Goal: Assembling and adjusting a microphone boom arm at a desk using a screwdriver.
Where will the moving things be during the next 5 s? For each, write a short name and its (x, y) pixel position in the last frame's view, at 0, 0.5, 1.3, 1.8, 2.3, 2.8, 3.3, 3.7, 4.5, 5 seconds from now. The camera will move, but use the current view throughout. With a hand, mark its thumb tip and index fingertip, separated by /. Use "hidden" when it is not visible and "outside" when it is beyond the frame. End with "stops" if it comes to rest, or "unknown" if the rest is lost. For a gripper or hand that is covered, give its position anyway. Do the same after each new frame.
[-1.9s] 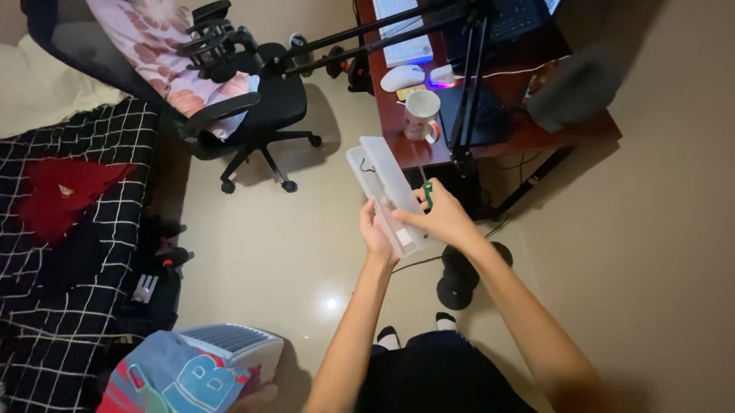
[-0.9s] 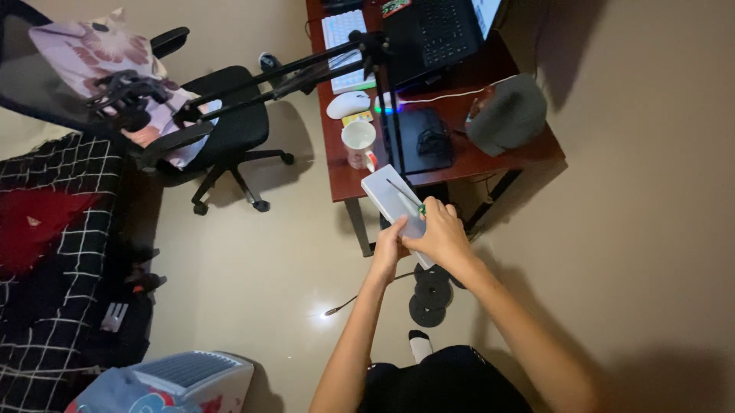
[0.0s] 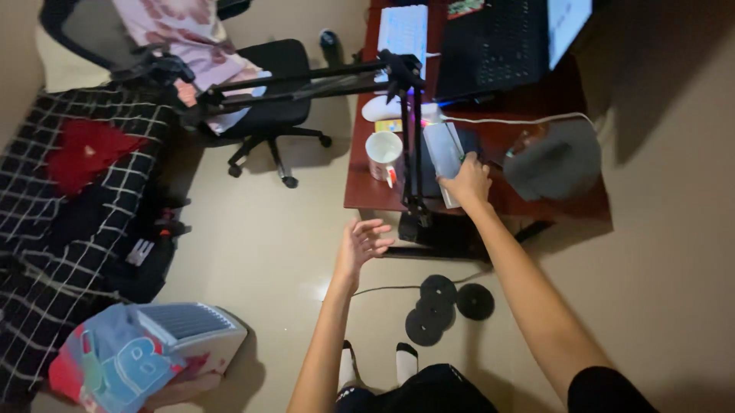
translucent plastic case: (446, 158) (440, 149) (442, 146) (445, 128) stops
green-handled screwdriver: (463, 159) (447, 151) (452, 169) (456, 183) (253, 189) (128, 146) (162, 35) (227, 9) (354, 60) (387, 107)
left hand: (353, 220)/(381, 223) (334, 230)/(360, 229) (323, 235)/(347, 233) (301, 215)/(332, 210) (134, 215)/(169, 202) (15, 189)/(49, 172) (70, 27)/(97, 20) outside outside (406, 30)/(409, 52)
right hand: (438, 180)/(466, 160) (427, 167)/(453, 153) (434, 175)/(459, 157) (444, 183)/(448, 188) (242, 193)/(250, 199) (122, 153)/(132, 158) (157, 41)/(160, 48) (223, 7)/(222, 14) (352, 56)/(352, 56) (384, 100)/(389, 106)

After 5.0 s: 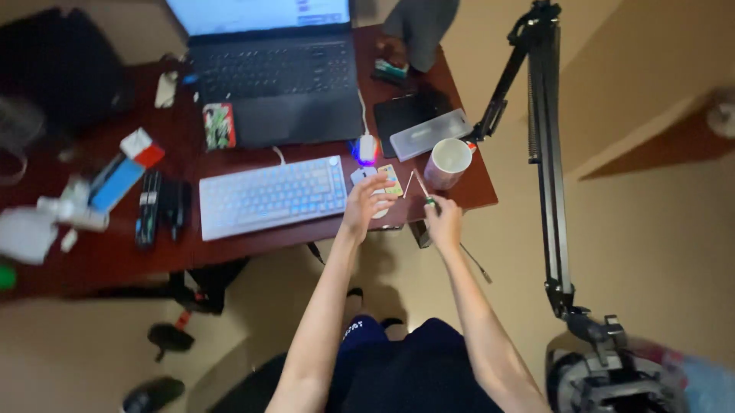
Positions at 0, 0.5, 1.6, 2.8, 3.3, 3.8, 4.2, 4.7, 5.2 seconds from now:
black microphone shock mount: (609, 385) (609, 385) (609, 385) (609, 385) (609, 385) (618, 344) (607, 334) (677, 322) (706, 312)
black microphone boom arm: (537, 29) (537, 29) (537, 29) (537, 29) (537, 29) (537, 29) (537, 29) (537, 29) (582, 93)
left hand: (366, 181)/(386, 177) (369, 164)/(388, 165) (408, 207)/(429, 203) outside/(550, 375) outside/(572, 403) (595, 375)/(592, 344) (593, 327)/(604, 311) (599, 276)/(596, 253) (612, 160)/(602, 181)
right hand: (428, 205)/(434, 197) (420, 196)/(424, 192) (520, 235)/(492, 230) (636, 345)/(626, 345) outside/(728, 334) (727, 412)/(712, 340) (707, 404)/(682, 327) outside/(734, 303) outside

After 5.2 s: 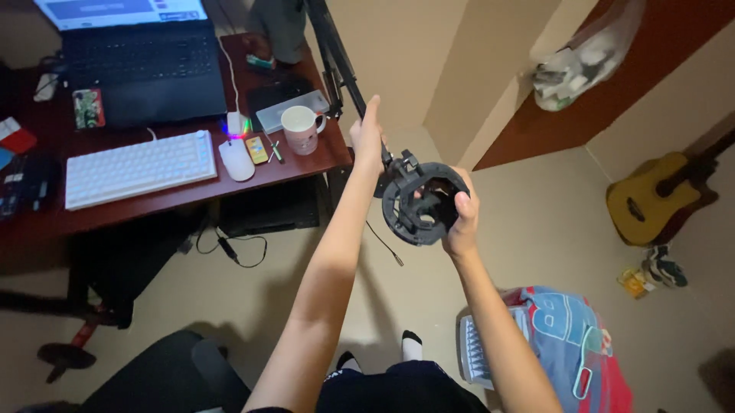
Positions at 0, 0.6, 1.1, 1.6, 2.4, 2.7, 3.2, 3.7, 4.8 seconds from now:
black microphone shock mount: (425, 203) (420, 180) (423, 162) (416, 162) (361, 153) (333, 155) (393, 194) (385, 161) (286, 183)
black microphone boom arm: (333, 46) (317, 40) (315, 47) (315, 56) (263, 104) (263, 104) (263, 104) (263, 104) (286, 48)
left hand: (372, 100)/(377, 122) (376, 104)/(383, 121) (377, 102)/(384, 117) (368, 109)/(376, 127) (305, 174)/(324, 182) (298, 175)/(320, 183) (327, 174)/(352, 189) (307, 191)/(333, 204) (345, 114)/(344, 106)
right hand: (461, 194)/(438, 174) (446, 127)/(437, 151) (424, 107)/(440, 142) (420, 129)/(472, 130) (344, 149)/(305, 152) (343, 217)/(301, 210) (430, 249)/(437, 224) (382, 127)/(421, 127) (287, 220)/(288, 169)

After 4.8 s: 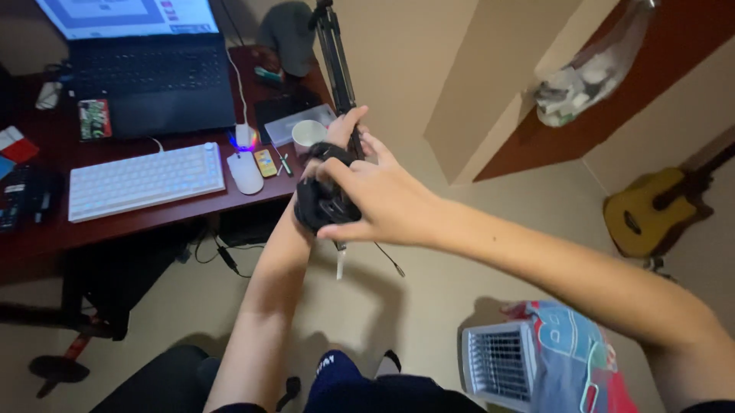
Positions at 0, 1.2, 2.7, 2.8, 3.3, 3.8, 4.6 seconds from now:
black microphone shock mount: (328, 193) (381, 166) (259, 142) (227, 141) (66, 174) (20, 224) outside
black microphone boom arm: (330, 40) (302, 34) (283, 55) stops
left hand: (362, 114)/(358, 106) (387, 117)/(393, 120) (264, 125)/(288, 135) (219, 127)/(247, 136) (32, 194)/(75, 193) outside outside
right hand: (327, 234)/(325, 178) (389, 206)/(378, 188) (299, 113)/(290, 121) (262, 116)/(253, 123) (77, 135)/(67, 145) (38, 195)/(35, 201) outside

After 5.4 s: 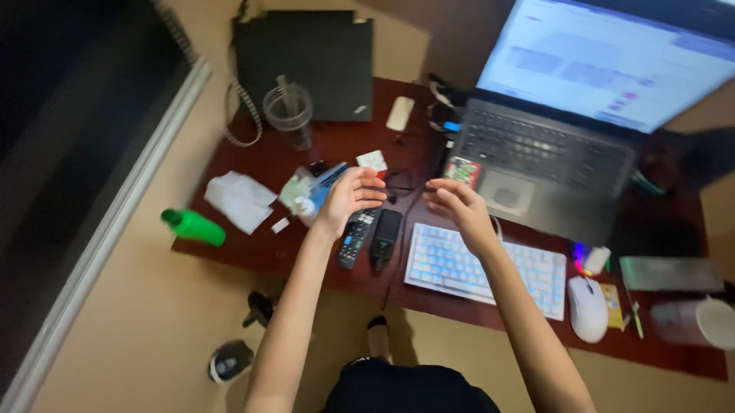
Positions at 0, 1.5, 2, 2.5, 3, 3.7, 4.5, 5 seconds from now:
left hand: (358, 170)/(374, 178) outside outside outside outside outside outside unknown
right hand: (442, 191)/(433, 183) outside outside outside outside outside outside outside

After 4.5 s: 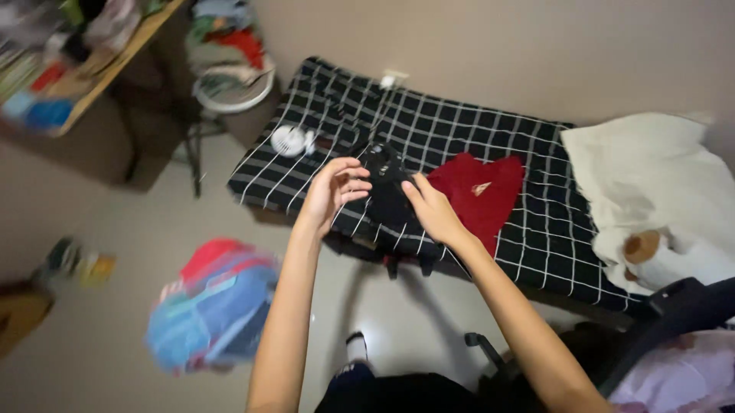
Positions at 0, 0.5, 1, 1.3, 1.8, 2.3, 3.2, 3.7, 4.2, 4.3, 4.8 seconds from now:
black microphone boom arm: (382, 163) (514, 107) (496, 120) (461, 163) (478, 112) hidden hidden hidden hidden hidden hidden
left hand: (339, 163)/(357, 164) (454, 94)/(463, 102) (461, 88)/(471, 94) (457, 101)/(468, 109) (440, 97)/(453, 100) (296, 163)/(299, 146) outside outside unknown
right hand: (406, 185)/(406, 184) (520, 132)/(522, 124) (495, 142)/(505, 128) (472, 183)/(473, 172) (523, 93)/(489, 98) (355, 108)/(333, 121) outside outside unknown

